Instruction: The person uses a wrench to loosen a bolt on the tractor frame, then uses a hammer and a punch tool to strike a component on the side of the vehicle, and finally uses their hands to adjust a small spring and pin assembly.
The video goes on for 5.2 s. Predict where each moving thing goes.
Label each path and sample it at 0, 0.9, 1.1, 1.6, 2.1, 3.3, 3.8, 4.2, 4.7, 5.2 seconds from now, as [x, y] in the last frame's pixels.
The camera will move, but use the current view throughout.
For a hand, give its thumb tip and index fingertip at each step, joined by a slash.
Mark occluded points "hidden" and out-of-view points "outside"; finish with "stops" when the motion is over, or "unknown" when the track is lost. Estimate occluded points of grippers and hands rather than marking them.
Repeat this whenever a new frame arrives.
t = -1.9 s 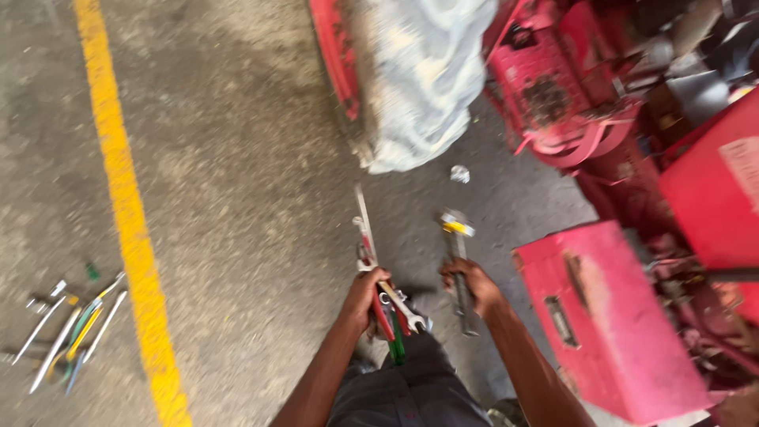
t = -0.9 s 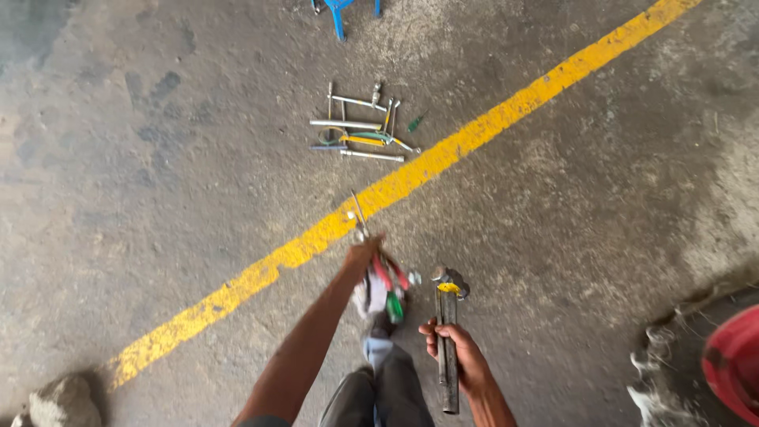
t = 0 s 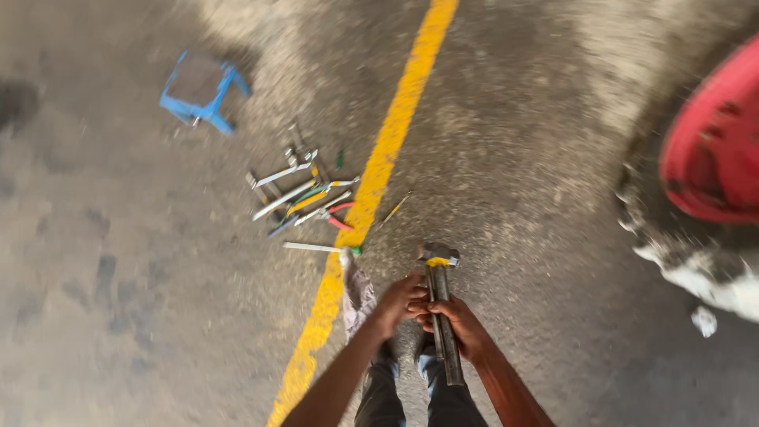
steel hammer with yellow collar: [444, 297] outside outside outside outside outside outside outside outside outside
steel punch rod: [433, 311] outside outside outside outside outside outside outside outside outside
left hand: [412, 276]/[426, 284] outside outside outside outside outside outside outside outside outside
right hand: [430, 307]/[422, 297] outside outside outside outside outside outside outside outside outside

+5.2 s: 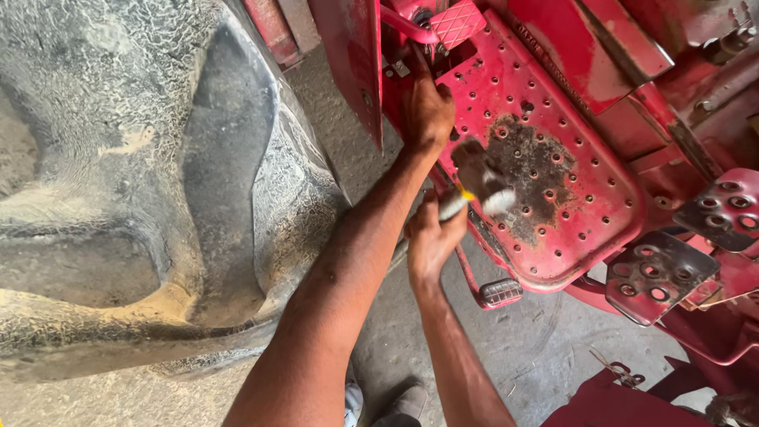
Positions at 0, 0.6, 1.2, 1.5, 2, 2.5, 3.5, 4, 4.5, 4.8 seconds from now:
steel hammer with yellow collar: [454, 204] [453, 206] [459, 215] [459, 210] [458, 203] [459, 191] [441, 191] [446, 193] [448, 210] [455, 207]
steel punch rod: [432, 81] [433, 84] [441, 96] [440, 94] [444, 100] [445, 90] [435, 88] [434, 89] [441, 101] [448, 111]
left hand: [438, 88]/[400, 36] [443, 82]/[413, 42] [441, 86]/[412, 48] [444, 80]/[421, 45] [442, 79]/[432, 60] [446, 72]/[436, 55] [438, 79]/[423, 68] [434, 84]/[427, 75] [444, 85]/[420, 59] [444, 78]/[443, 76]
right hand: [431, 192]/[438, 199] [429, 200]/[433, 207] [439, 199]/[443, 205] [436, 197]/[440, 203] [434, 192]/[437, 200] [443, 197]/[452, 193] [422, 187]/[426, 189] [423, 193]/[426, 191] [426, 200]/[433, 198] [426, 205]/[430, 209]

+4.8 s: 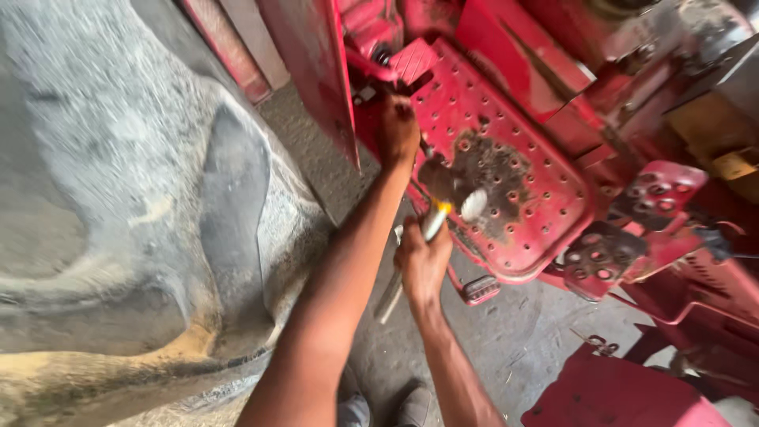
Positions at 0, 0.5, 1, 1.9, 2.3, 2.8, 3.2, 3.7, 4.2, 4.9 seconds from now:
steel hammer with yellow collar: [435, 221] [507, 236] [538, 136] [528, 122] [518, 128] [518, 128] [517, 134] [514, 134] [513, 125] [511, 155]
steel punch rod: [417, 133] [507, 108] [491, 76] [452, 85] [469, 89] [453, 102] [454, 95] [456, 98] [452, 102] [454, 106]
left hand: [411, 105]/[409, 103] [493, 95]/[506, 75] [472, 82]/[474, 73] [448, 101]/[446, 104] [449, 93]/[446, 83] [455, 103]/[454, 85] [457, 98]/[456, 74] [455, 100]/[456, 74] [455, 103]/[456, 84] [456, 103]/[455, 96]
right hand: [410, 222]/[414, 225] [474, 229]/[479, 247] [504, 134]/[507, 148] [503, 116]/[500, 124] [497, 124]/[492, 128] [516, 111]/[506, 131] [533, 119]/[510, 134] [532, 117]/[507, 130] [526, 107]/[508, 122] [527, 134]/[512, 151]

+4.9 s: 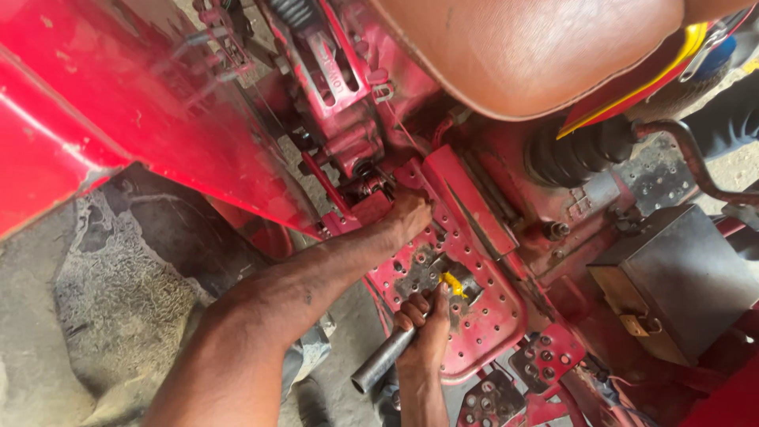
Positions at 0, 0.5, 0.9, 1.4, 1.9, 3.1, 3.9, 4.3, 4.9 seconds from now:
steel hammer with yellow collar: [432, 304] [435, 289] [427, 295] [433, 299] [439, 285] [440, 294] [301, 422] outside outside
steel punch rod: [417, 213] [413, 211] [411, 212] [409, 204] [410, 205] [410, 215] outside outside outside
left hand: [419, 212]/[420, 204] [417, 213]/[429, 200] [418, 213]/[427, 200] [412, 212]/[421, 201] [412, 214]/[418, 209] [406, 224]/[406, 220] outside outside outside
right hand: [448, 286]/[433, 300] [453, 276]/[437, 285] [441, 283]/[427, 297] [443, 288]/[428, 303] [452, 277]/[434, 291] [436, 305]/[430, 326] outside outside outside

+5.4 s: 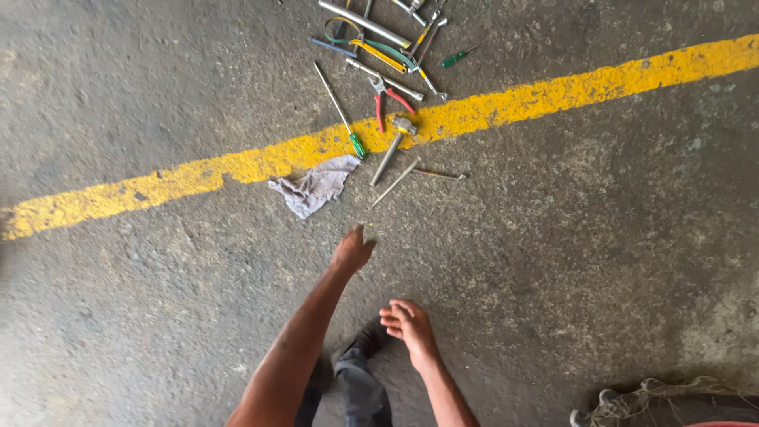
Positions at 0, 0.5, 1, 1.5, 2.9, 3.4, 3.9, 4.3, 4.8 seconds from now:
pale cloth rag: [314, 186] [314, 186] [309, 181] [309, 132] outside hidden hidden outside hidden
left hand: [376, 241]/[362, 224] [311, 200]/[313, 189] [302, 190]/[316, 183] unknown
right hand: [397, 306]/[390, 302] [364, 251]/[362, 253] [348, 189]/[348, 192] [319, 138]/[322, 136] unknown

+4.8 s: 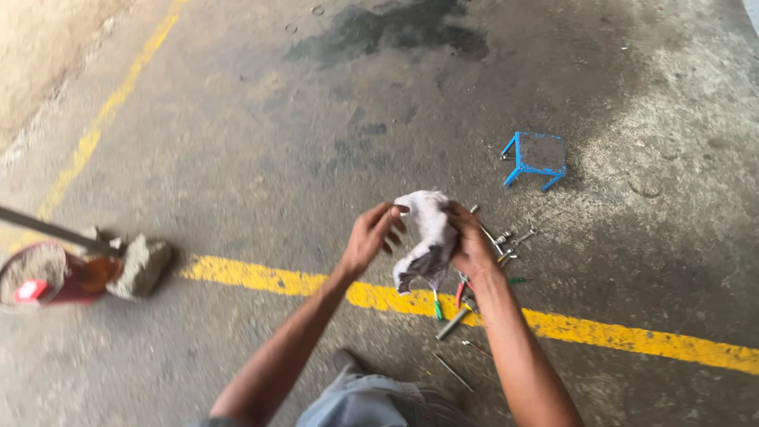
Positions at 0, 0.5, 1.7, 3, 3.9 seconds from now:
pale cloth rag: [426, 237] [366, 141] outside outside outside
left hand: [401, 218]/[409, 216] [363, 140]/[363, 134] outside outside outside
right hand: [447, 211]/[438, 201] [372, 118]/[377, 108] outside outside outside

